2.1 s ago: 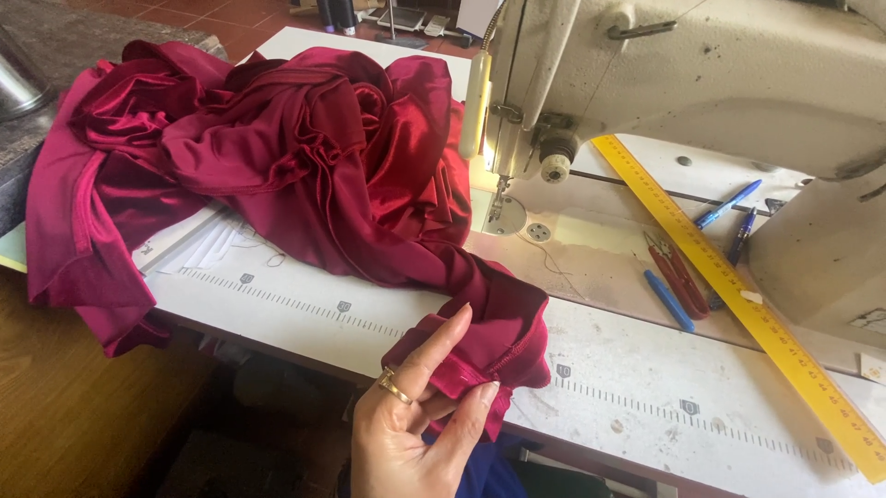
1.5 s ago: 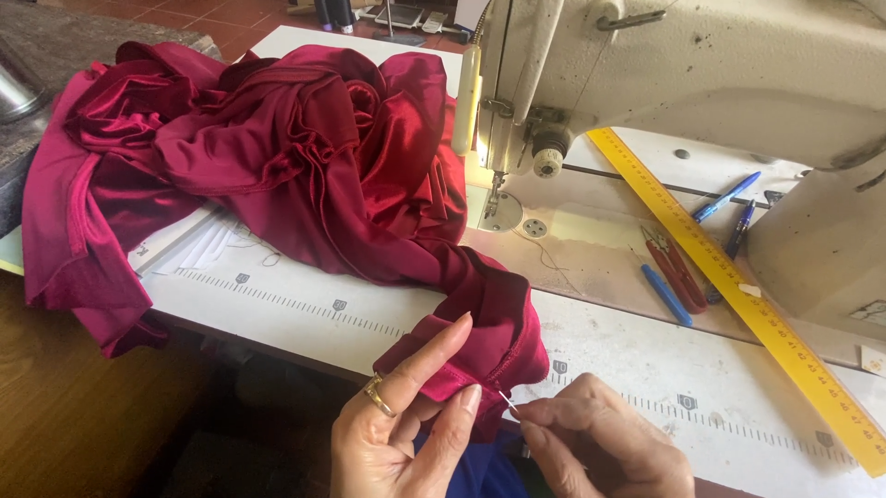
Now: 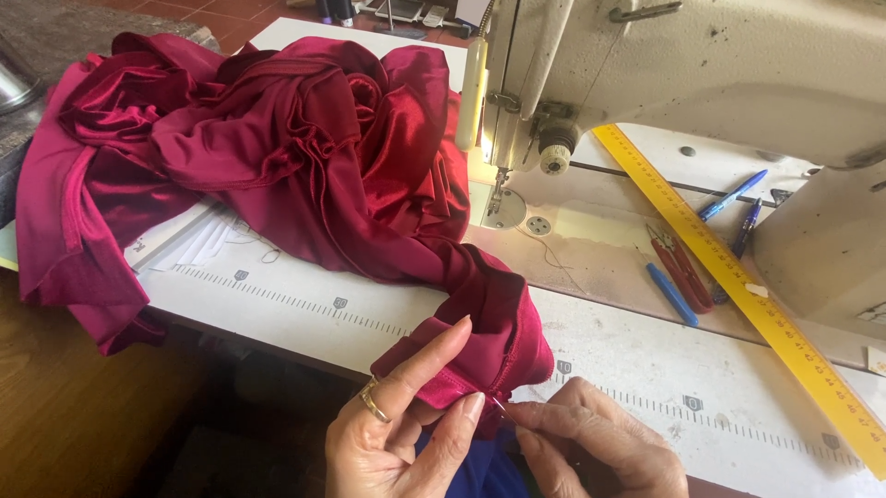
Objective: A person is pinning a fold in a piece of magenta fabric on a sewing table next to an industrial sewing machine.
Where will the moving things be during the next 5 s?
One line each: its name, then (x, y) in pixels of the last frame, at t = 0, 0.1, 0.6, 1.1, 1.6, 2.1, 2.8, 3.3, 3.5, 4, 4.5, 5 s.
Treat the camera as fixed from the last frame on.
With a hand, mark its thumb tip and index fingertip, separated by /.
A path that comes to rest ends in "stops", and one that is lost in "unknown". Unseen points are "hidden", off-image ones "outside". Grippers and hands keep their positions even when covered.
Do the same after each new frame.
silver straight pin: (500, 405) (500, 405) (501, 406) (510, 412) (518, 425) (523, 432) (527, 436) (532, 437) (531, 441) (527, 439) (530, 438) (535, 441)
left hand: (485, 397)/(466, 332) (485, 399)/(466, 333) (490, 401)/(471, 338) (494, 405)/(479, 329) (493, 411)/(488, 331) (505, 434)/(500, 338) (499, 432)/(502, 348) (501, 433)/(504, 348) (505, 433)/(503, 343) (509, 432)/(501, 343) (516, 434)/(505, 346) (517, 430)/(507, 344)
right hand: (517, 426)/(500, 415) (514, 424)/(502, 417) (511, 426)/(501, 419) (527, 435)/(514, 420) (532, 438)/(521, 427) (539, 447)/(524, 440) (548, 450)/(528, 450) (550, 451)/(539, 456) (554, 464)/(530, 447) (537, 460)/(526, 449) (534, 451)/(531, 455) (549, 459)/(532, 448)

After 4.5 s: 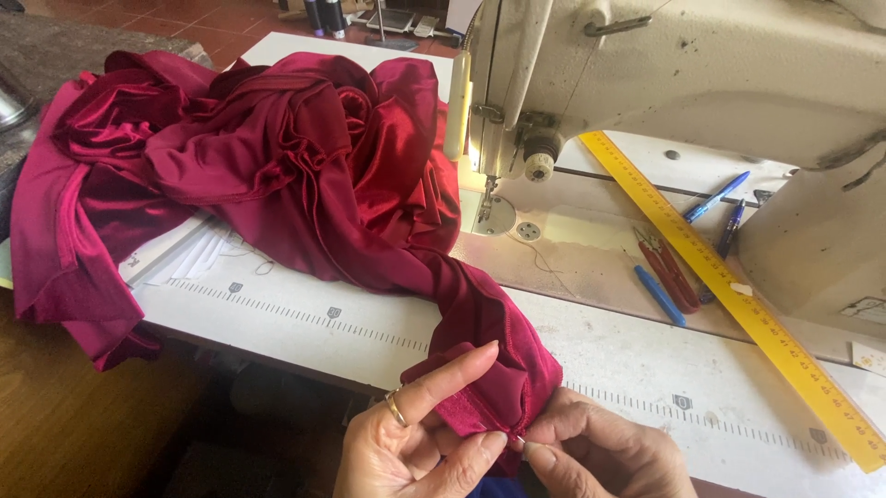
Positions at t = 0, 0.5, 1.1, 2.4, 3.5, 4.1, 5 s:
silver straight pin: (521, 441) (525, 444) (523, 442) (529, 449) (526, 442) (517, 433) (496, 410)
right hand: (525, 454)/(522, 458) (539, 462)/(523, 451) (532, 458)/(529, 458) (542, 463)/(521, 451) (533, 461)/(531, 457) (531, 460)/(532, 459) (534, 451)/(538, 455)

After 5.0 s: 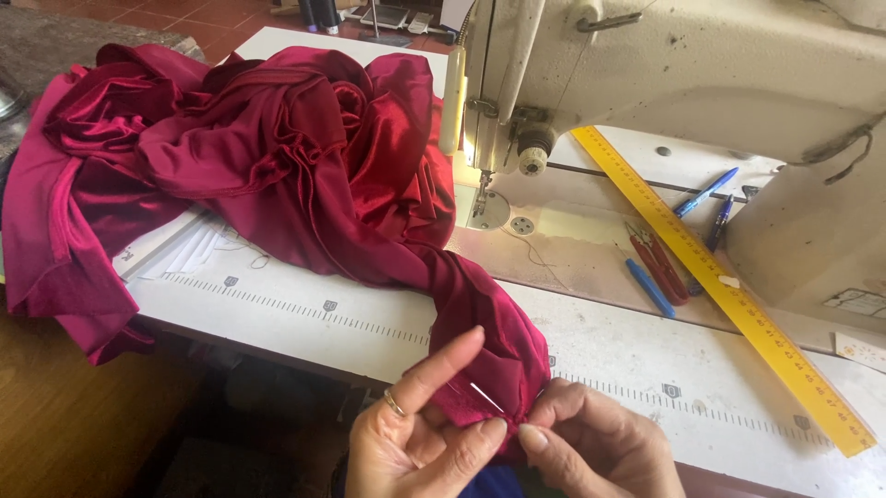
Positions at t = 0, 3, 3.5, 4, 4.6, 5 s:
magenta satin garment: (278, 178) (310, 191) (318, 192) (326, 189) (337, 192) (336, 192)
silver straight pin: hidden hidden hidden (554, 408) (576, 432) (578, 436)
left hand: (503, 427)/(483, 336) (538, 401)/(480, 327) (562, 415)/(500, 335) (567, 424)/(513, 342) (527, 419)/(525, 369) (537, 429)/(518, 356)

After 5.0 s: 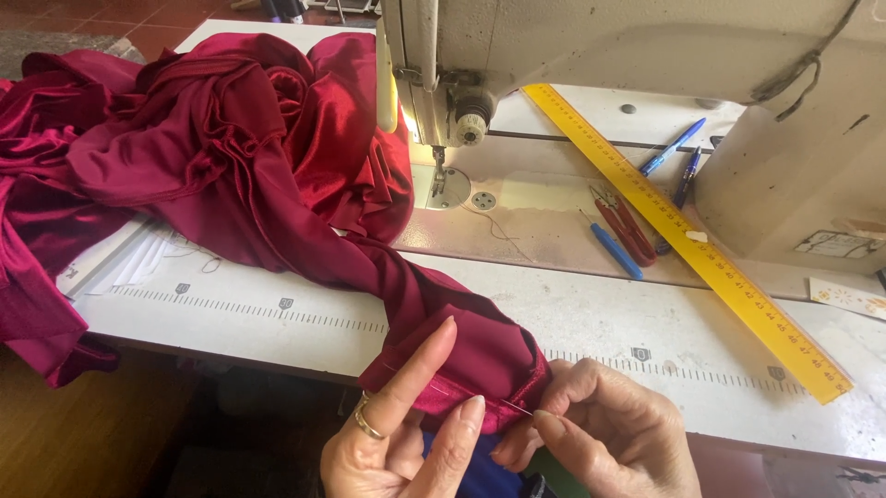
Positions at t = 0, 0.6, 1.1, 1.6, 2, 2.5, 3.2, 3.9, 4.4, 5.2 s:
left hand: (478, 405)/(453, 331) (483, 406)/(452, 325) (489, 413)/(455, 317) (485, 415)/(456, 318) (487, 416)/(459, 320) (488, 419)/(461, 321) (492, 424)/(460, 326) (484, 415)/(458, 336) (493, 412)/(459, 336) (498, 420)/(456, 327)

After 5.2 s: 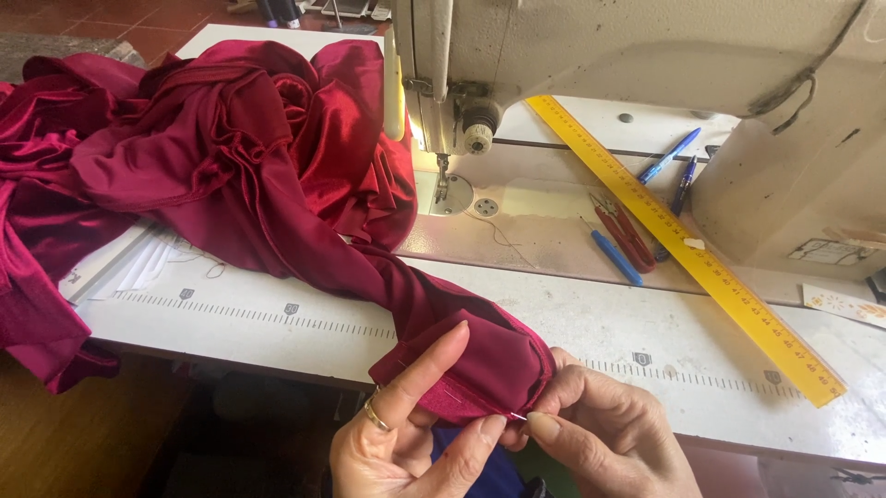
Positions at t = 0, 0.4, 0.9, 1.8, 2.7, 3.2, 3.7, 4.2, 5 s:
silver straight pin: (516, 415) (509, 409) (517, 414) (519, 421) (524, 422) (525, 423) (518, 420) (513, 420) (487, 393)
left hand: (508, 424)/(468, 332) (509, 419)/(464, 334) (504, 419)/(464, 328) (503, 424)/(467, 336) (508, 424)/(469, 335) (504, 423)/(467, 333) (503, 423)/(461, 335) (498, 426)/(455, 335) (489, 409)/(447, 324)
right hand: (536, 423)/(532, 436) (529, 422)/(527, 430) (535, 420)/(533, 436) (536, 429)/(539, 445) (542, 428)/(546, 440) (543, 431)/(547, 442) (532, 425)/(535, 441) (527, 429)/(529, 439) (512, 412)/(527, 425)

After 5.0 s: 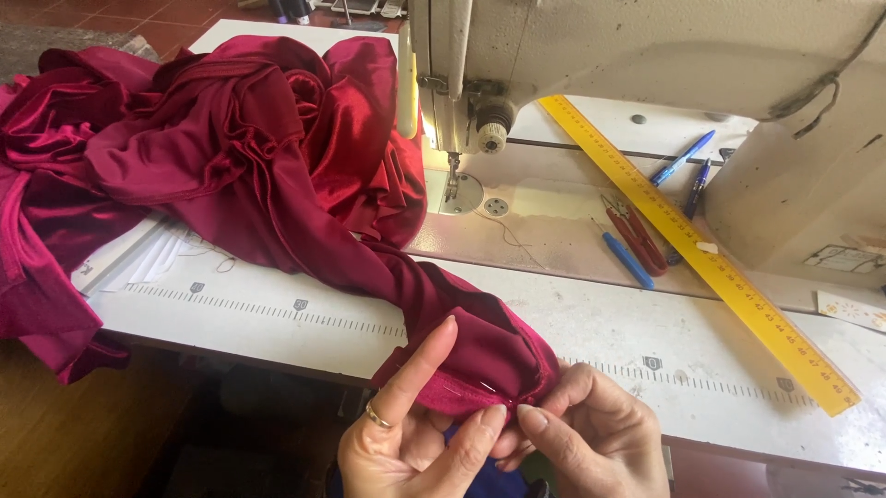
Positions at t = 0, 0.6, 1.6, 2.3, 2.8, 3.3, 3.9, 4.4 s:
left hand: (503, 411)/(461, 324) (482, 398)/(449, 322) (495, 413)/(465, 320) (498, 414)/(464, 323) (496, 415)/(466, 325) (496, 418)/(465, 328) (502, 422)/(471, 329) (506, 423)/(471, 337)
right hand: (524, 415)/(539, 428) (535, 420)/(552, 442) (546, 428)/(560, 444) (547, 430)/(565, 447) (547, 428)/(564, 445) (545, 429)/(563, 443) (549, 430)/(567, 447) (553, 433)/(574, 451)

